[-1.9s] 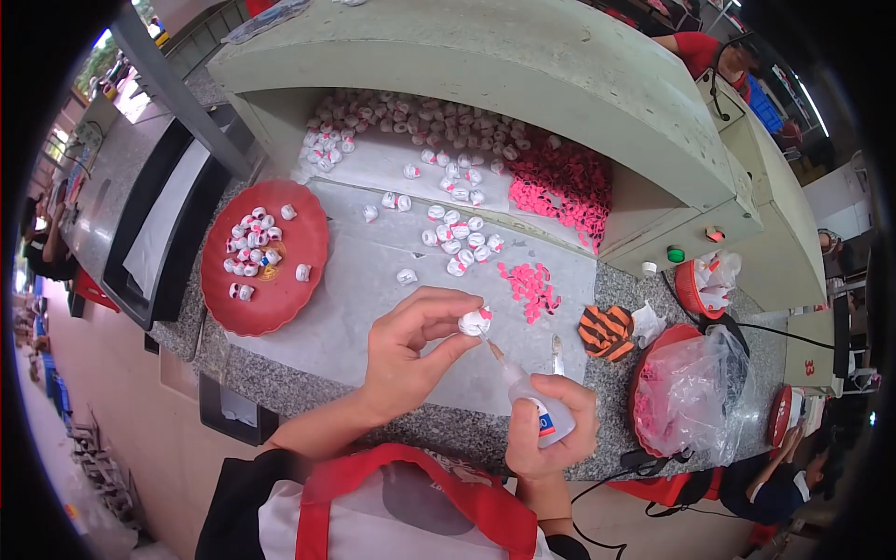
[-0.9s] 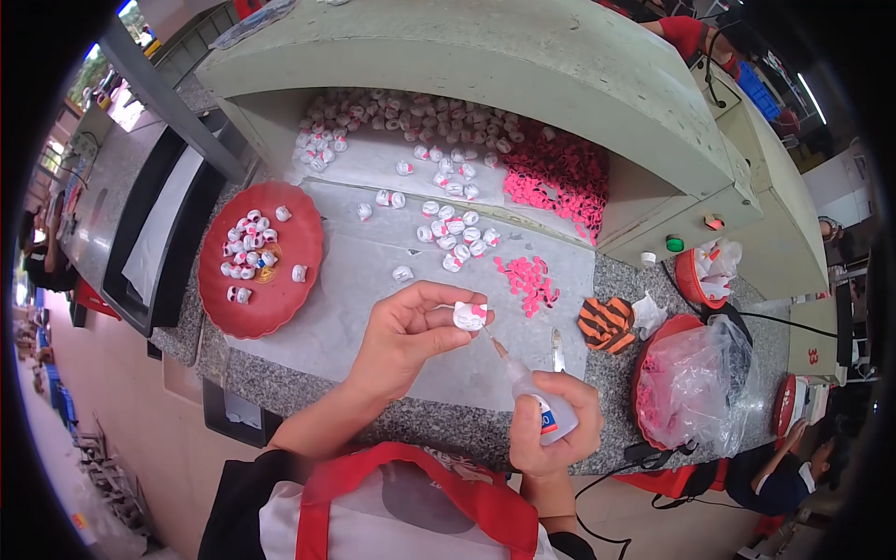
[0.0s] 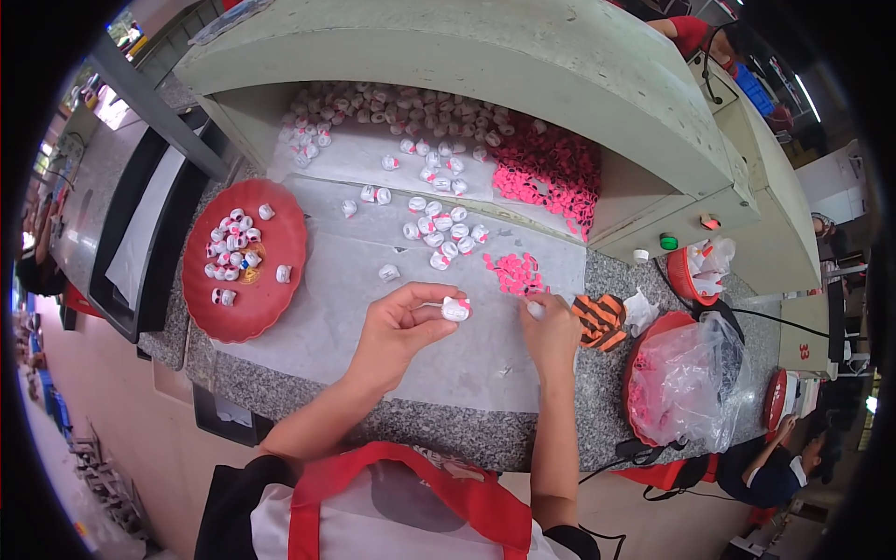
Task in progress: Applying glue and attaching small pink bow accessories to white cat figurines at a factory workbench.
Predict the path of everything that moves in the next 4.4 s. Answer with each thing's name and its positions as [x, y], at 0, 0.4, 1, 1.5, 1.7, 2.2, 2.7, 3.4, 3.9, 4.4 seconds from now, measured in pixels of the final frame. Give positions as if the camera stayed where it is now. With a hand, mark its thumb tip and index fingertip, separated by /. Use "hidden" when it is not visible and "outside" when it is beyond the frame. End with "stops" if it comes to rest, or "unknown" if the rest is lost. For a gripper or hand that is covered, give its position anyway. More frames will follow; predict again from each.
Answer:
clear glue bottle: [536, 308] [537, 361] [529, 362] [523, 340] [519, 346] [525, 348] [522, 344] [464, 325] [440, 318] [490, 338]
white cat figurine: [455, 308] [475, 319] [475, 331] [471, 321] [471, 322] [472, 318] [469, 337] [414, 311] [386, 303] hidden
small pink bow: hidden [481, 331] [483, 336] [478, 325] [476, 326] [476, 312] hidden hidden hidden hidden
left hand: [447, 328]/[450, 295] [470, 332]/[473, 300] [466, 346]/[480, 316] [463, 332]/[475, 304] [461, 331]/[474, 304] [457, 322]/[466, 295] [457, 352]/[460, 319] [405, 323]/[405, 301] [376, 312]/[372, 292] [344, 221]/[344, 195]
right hand: [527, 310]/[535, 304] [493, 338]/[501, 331] [479, 348]/[491, 325] [474, 338]/[485, 312] [477, 336]/[486, 315] [486, 334]/[499, 312] [475, 343]/[487, 325] [420, 316]/[435, 295] [400, 316]/[412, 300] [461, 343]/[477, 317]

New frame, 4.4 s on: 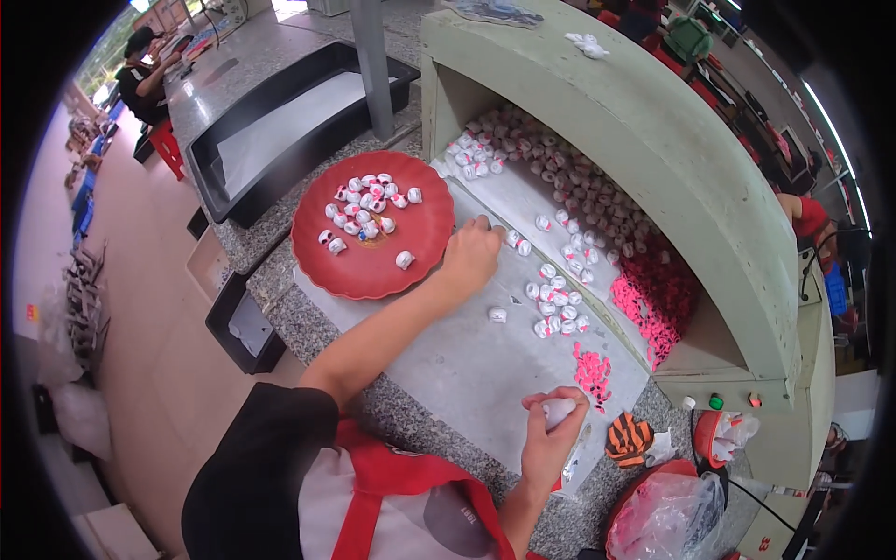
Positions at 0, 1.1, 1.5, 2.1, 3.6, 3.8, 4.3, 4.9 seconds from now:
clear glue bottle: [559, 412] [585, 469] [579, 470] [582, 474] [608, 434] [586, 386] [591, 410] [599, 429]
white cat figurine: [498, 232] [566, 384] [567, 381] [568, 384] [564, 378] [555, 368] [557, 372] [558, 377]
left hand: [486, 246]/[496, 225] [550, 394]/[571, 367] [551, 393]/[575, 368] [549, 394]/[572, 369] [548, 390]/[566, 364] [541, 382]/[558, 356] unknown
right hand: [532, 403]/[558, 389] [573, 455]/[602, 449] [570, 454]/[596, 445] [571, 459]/[600, 451] [599, 431]/[603, 425] [580, 382]/[591, 380] [577, 401]/[589, 396] [580, 414]/[585, 407]

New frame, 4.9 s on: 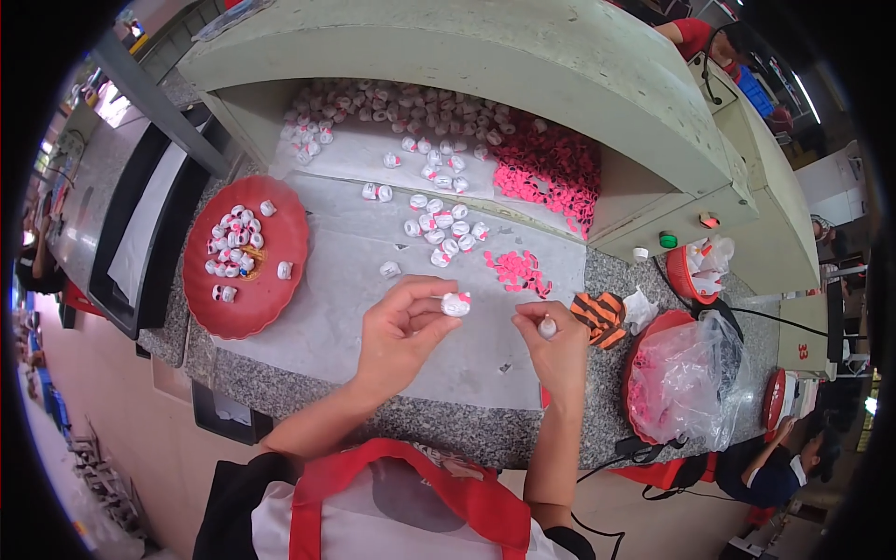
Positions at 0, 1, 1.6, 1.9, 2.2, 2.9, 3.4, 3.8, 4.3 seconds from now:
clear glue bottle: [547, 328] [504, 353] [518, 347] [511, 342] [506, 337] [508, 349] [449, 317] [447, 315] [508, 322]
white cat figurine: [455, 304] [442, 311] [458, 325] [455, 321] [457, 321] [456, 335] [398, 309] [323, 281] [255, 255]
white cat figurine: [370, 192] [370, 192] [370, 192] [370, 192] [370, 192] [370, 192] [370, 192] [370, 192] [410, 246]
small pink bow: [512, 314] [443, 328] [466, 328] [462, 323] [465, 323] [455, 326] hidden hidden hidden
left hand: [450, 320]/[450, 283] [434, 326]/[437, 293] [448, 337]/[462, 310] [445, 332]/[456, 305] [446, 330]/[458, 302] [443, 349]/[448, 321] [387, 321]/[390, 299] [302, 248]/[297, 230] [396, 249]/[403, 224]
right hand: [518, 323]/[520, 314] [457, 337]/[463, 325] [468, 341]/[477, 320] [464, 336]/[471, 317] [463, 333]/[474, 317] [456, 344]/[468, 320] [403, 314]/[415, 300] [417, 318]/[427, 296] [492, 332]/[511, 301]

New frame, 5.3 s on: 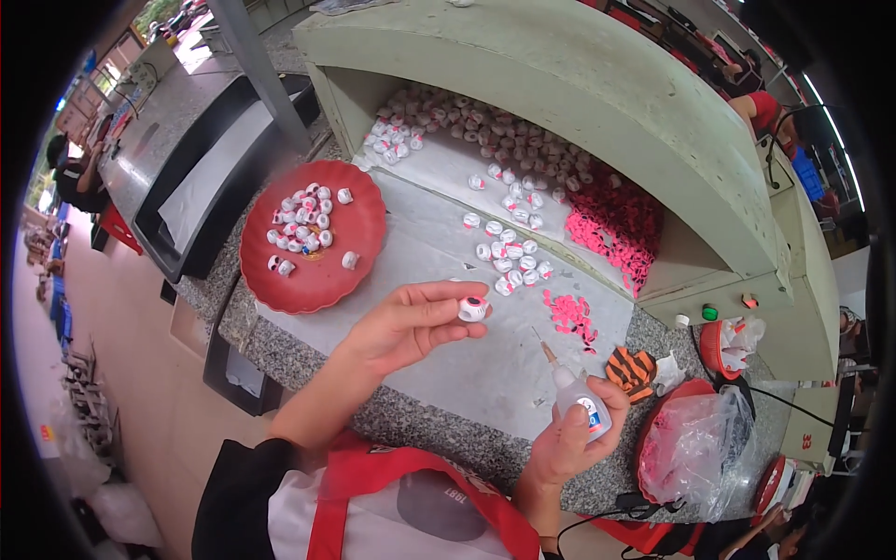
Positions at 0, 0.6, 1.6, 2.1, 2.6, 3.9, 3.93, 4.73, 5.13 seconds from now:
clear glue bottle: [580, 403] [582, 409] [577, 402] [583, 423] [563, 425] [567, 429] [567, 429] [583, 355] [586, 351]
white cat figurine: [473, 309] [491, 320] [284, 280] stops
white cat figurine: [456, 284] [456, 284] [452, 276] [518, 331] [517, 338] [518, 340] [520, 338] [510, 329] [506, 326]
left hand: [444, 294]/[470, 279] [478, 333]/[492, 299] [451, 289]/[454, 268] [508, 351]/[525, 308] [508, 356]/[515, 321] [503, 360]/[518, 318] [503, 360]/[518, 318] [497, 345]/[507, 312] [497, 345]/[504, 314]
right hand: [577, 404]/[596, 382] [580, 411]/[600, 387] [575, 403]/[592, 381] [577, 426]/[597, 402] [544, 416]/[573, 397] [549, 422]/[577, 403] [550, 421]/[578, 403] [571, 348]/[576, 340] [561, 333]/[568, 332]

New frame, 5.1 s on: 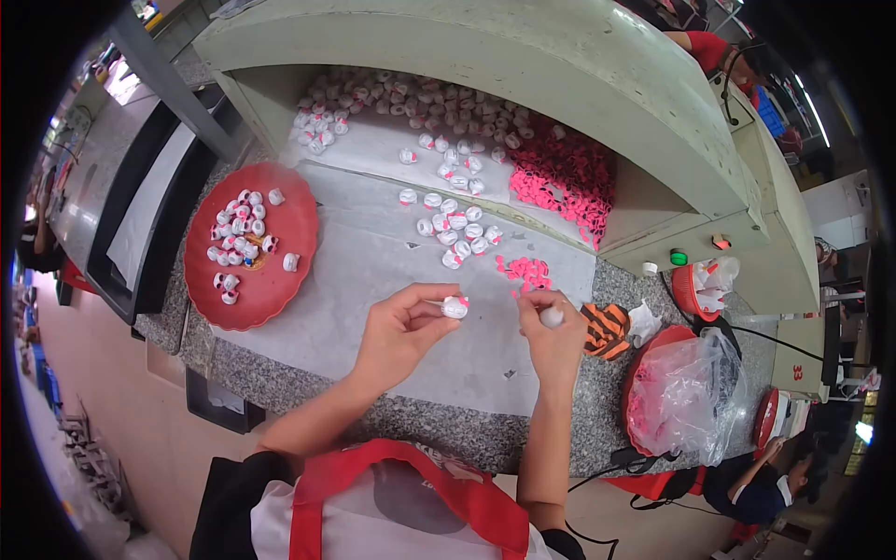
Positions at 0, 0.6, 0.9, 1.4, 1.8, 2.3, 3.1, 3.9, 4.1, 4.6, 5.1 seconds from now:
clear glue bottle: [552, 316] [526, 357] [529, 355] [513, 364] [497, 363] [421, 316] [545, 379] [525, 405] [529, 408] [533, 412] [530, 416]
white cat figurine: [455, 307] [473, 323] [474, 325] [471, 330] [441, 346] [372, 306] [261, 264] stops
white cat figurine: [440, 221] [440, 221] [440, 221] [440, 221] [440, 221] [440, 221] [466, 304] [469, 319] stops
small pink bow: [517, 294] [480, 325] [481, 328] [475, 323] hidden hidden hidden hidden hidden hidden hidden
left hand: [453, 326]/[455, 292] [461, 339]/[476, 304] [464, 335]/[479, 304] [454, 331]/[457, 297] [429, 362]/[429, 332] [362, 315]/[359, 295] [465, 318]/[474, 274] [462, 331]/[469, 296] [457, 330]/[462, 294] stops
right hand: [521, 301]/[529, 299] [483, 338]/[494, 322] [484, 339]/[491, 316] [473, 343]/[484, 323] [444, 354]/[454, 338] [379, 312]/[387, 304] [532, 375]/[549, 346] [508, 396]/[533, 375] [508, 397]/[534, 376] [512, 403]/[538, 382] [510, 406]/[534, 383]

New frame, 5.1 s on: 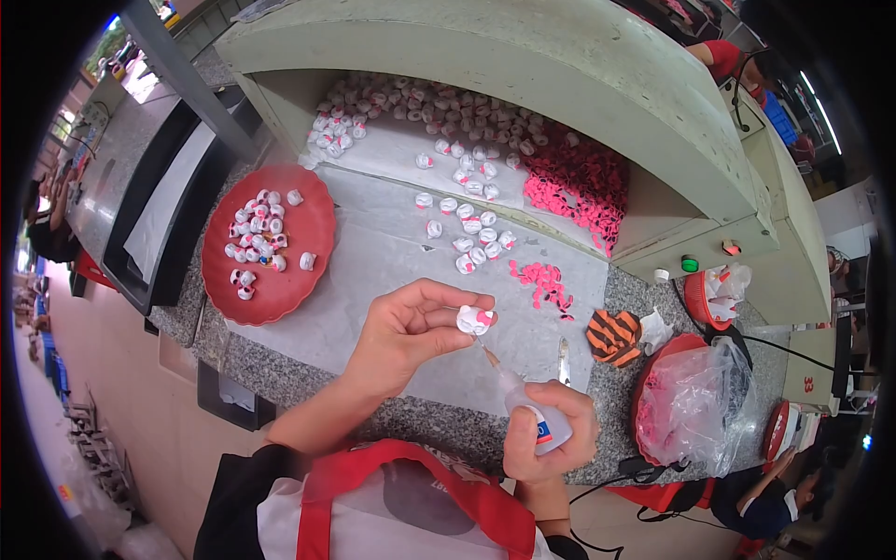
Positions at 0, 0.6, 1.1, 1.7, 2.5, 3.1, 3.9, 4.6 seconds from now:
clear glue bottle: [535, 416] [547, 295] [550, 360] [542, 353] [506, 360] [490, 336] [543, 399] [539, 401]
white cat figurine: [475, 319] [483, 316] [485, 324] [492, 325] [399, 359] [278, 216] stops
white cat figurine: [434, 228] [434, 228] [434, 228] [434, 228] [434, 228] [427, 228] [477, 315] [483, 313]
left hand: [463, 335]/[469, 298] [473, 332]/[478, 302] [482, 334]/[487, 301] [478, 337]/[490, 307] [440, 359]/[440, 328] [426, 241]/[429, 219] [476, 330]/[478, 295] [476, 333]/[479, 292]
right hand: [516, 405]/[539, 383] [534, 295]/[552, 295] [501, 335]/[508, 327] [493, 343]/[505, 326] [454, 352]/[464, 334] [466, 332]/[486, 307] [526, 391]/[548, 371] [524, 391]/[542, 374]

